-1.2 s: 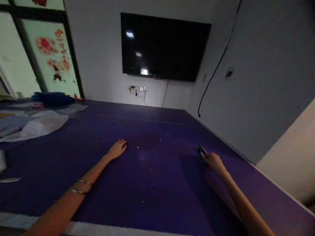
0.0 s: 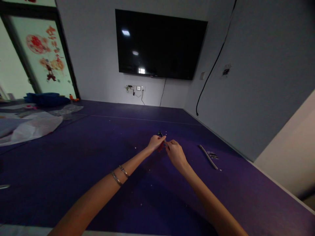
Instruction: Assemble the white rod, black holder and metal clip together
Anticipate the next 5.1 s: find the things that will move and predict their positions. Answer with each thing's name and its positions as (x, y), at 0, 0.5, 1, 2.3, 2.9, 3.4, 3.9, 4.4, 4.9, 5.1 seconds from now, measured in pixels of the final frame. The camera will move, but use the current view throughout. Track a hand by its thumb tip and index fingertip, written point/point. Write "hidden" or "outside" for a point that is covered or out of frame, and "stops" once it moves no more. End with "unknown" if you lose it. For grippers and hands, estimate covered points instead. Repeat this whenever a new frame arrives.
black and silver razor-like holder: (163, 139) (159, 147) (149, 148) stops
white toothbrush-like rod: (209, 157) (209, 157) (209, 157) (197, 151) (159, 148) stops
small dark metal clip: (213, 155) (213, 155) (213, 155) (213, 155) (213, 155) (213, 155) (213, 155) (214, 155) (212, 153) (200, 149)
left hand: (166, 136)/(165, 144) (159, 144)/(157, 148) (151, 146)/(148, 149) (151, 149)/(148, 152) (151, 148)/(148, 151) (146, 143)/(145, 147) (140, 139)/(139, 144) stops
right hand: (167, 146)/(164, 145) (169, 146)/(168, 144) (201, 152)/(201, 149) (200, 157)/(203, 162) (160, 152)/(162, 155) (160, 150)/(163, 153) (204, 151)/(204, 147) (213, 157)/(213, 151) (210, 155)/(211, 149) (199, 151)/(200, 145)

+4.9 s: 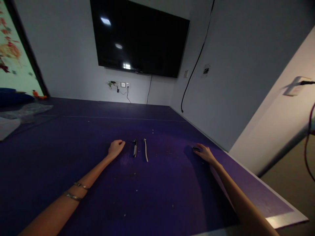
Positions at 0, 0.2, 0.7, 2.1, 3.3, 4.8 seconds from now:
small dark metal clip: (196, 149) (185, 146) (154, 145) stops
left hand: (124, 142)/(123, 147) (124, 142)/(124, 147) (125, 143)/(125, 148) (118, 140)/(118, 140) (117, 142)/(118, 140) (135, 142)/(132, 143)
right hand: (194, 150)/(194, 144) (185, 147)/(185, 141) (153, 147)/(154, 139) (165, 144)/(164, 140) (167, 146)/(166, 143) (167, 146)/(166, 143)

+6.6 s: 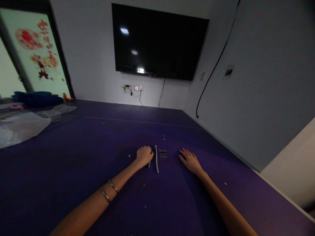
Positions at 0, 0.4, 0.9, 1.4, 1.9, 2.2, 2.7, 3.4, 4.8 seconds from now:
black and silver razor-like holder: (150, 158) (145, 150) (140, 155) (139, 156) (139, 149) (143, 138) (152, 141) (152, 145) (147, 143)
white toothbrush-like rod: (157, 159) (157, 159) (157, 159) (157, 159) (157, 159) (157, 159) (157, 159) (157, 161) (167, 143)
left hand: (153, 152)/(151, 153) (146, 144)/(147, 147) (143, 147)/(145, 152) (142, 149)/(142, 153) (141, 141)/(144, 146) (145, 132)/(147, 134) (157, 141)/(154, 140) (159, 145)/(154, 144) (158, 147)/(154, 146)
right hand: (179, 156)/(179, 151) (180, 156)/(180, 151) (180, 156)/(180, 151) (180, 156)/(180, 151) (180, 156)/(180, 151) (180, 156)/(180, 151) (180, 156)/(180, 151) (155, 158)/(158, 161) (175, 144)/(171, 142)

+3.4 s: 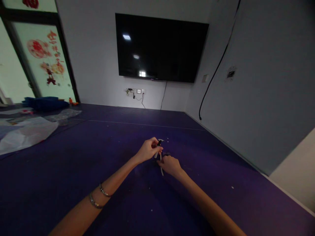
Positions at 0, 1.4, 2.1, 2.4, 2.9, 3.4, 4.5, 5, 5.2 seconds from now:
white toothbrush-like rod: (161, 164) (171, 146) (172, 146) (172, 147) (174, 143) (174, 147) (175, 143) (178, 149) (178, 146)
right hand: (159, 161)/(163, 164) (179, 146)/(176, 145) (180, 147)/(177, 145) (180, 147)/(176, 145) (182, 145)/(178, 144) (182, 148)/(178, 146) (182, 146)/(178, 145) (185, 149)/(181, 148) (185, 148)/(181, 147)

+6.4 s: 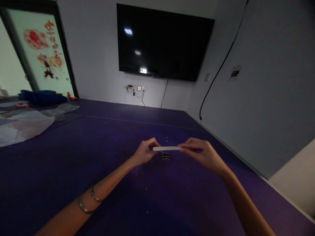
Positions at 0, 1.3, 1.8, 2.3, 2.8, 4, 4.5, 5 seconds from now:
black and silver razor-like holder: (152, 148) (154, 148) (154, 148) (154, 148) (155, 150) (154, 143) (152, 138) (153, 139)
white toothbrush-like rod: (173, 148) (174, 146) (175, 148) (174, 147) (177, 148) (180, 136) (175, 139) (173, 150)
left hand: (162, 150)/(159, 149) (162, 150)/(159, 149) (162, 151)/(159, 149) (162, 150)/(159, 149) (161, 150)/(159, 149) (159, 146)/(155, 147) (153, 138)/(156, 142) (155, 140)/(157, 143)
right hand: (182, 149)/(177, 146) (183, 148)/(178, 145) (183, 148)/(179, 146) (183, 148)/(179, 146) (185, 149)/(180, 147) (185, 140)/(182, 139) (179, 144)/(175, 138) (178, 156)/(173, 149)

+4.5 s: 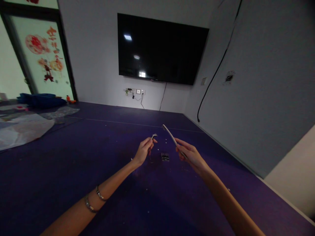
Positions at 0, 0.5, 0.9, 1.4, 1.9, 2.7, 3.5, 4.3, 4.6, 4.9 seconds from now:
black and silver razor-like holder: (152, 140) (153, 140) (154, 140) (154, 141) (154, 142) (154, 144) (156, 146) (157, 143) (157, 145) (153, 146)
white toothbrush-like rod: (174, 140) (172, 151) (172, 152) (173, 154) (171, 157) (167, 161) (167, 159) (176, 147) (199, 132) (180, 140)
left hand: (153, 139)/(156, 143) (155, 141)/(156, 144) (155, 143)/(157, 146) (156, 143)/(157, 145) (156, 145)/(157, 145) (159, 148)/(158, 147) (161, 150)/(160, 150) (160, 146)/(161, 146) (161, 148)/(164, 145) (159, 147)/(155, 153)
right hand: (177, 145)/(174, 139) (176, 157)/(172, 150) (177, 158)/(172, 151) (177, 160)/(173, 153) (174, 164)/(171, 154) (169, 169)/(167, 157) (168, 170)/(167, 157) (177, 157)/(176, 146) (197, 134)/(189, 141) (183, 139)/(182, 151)

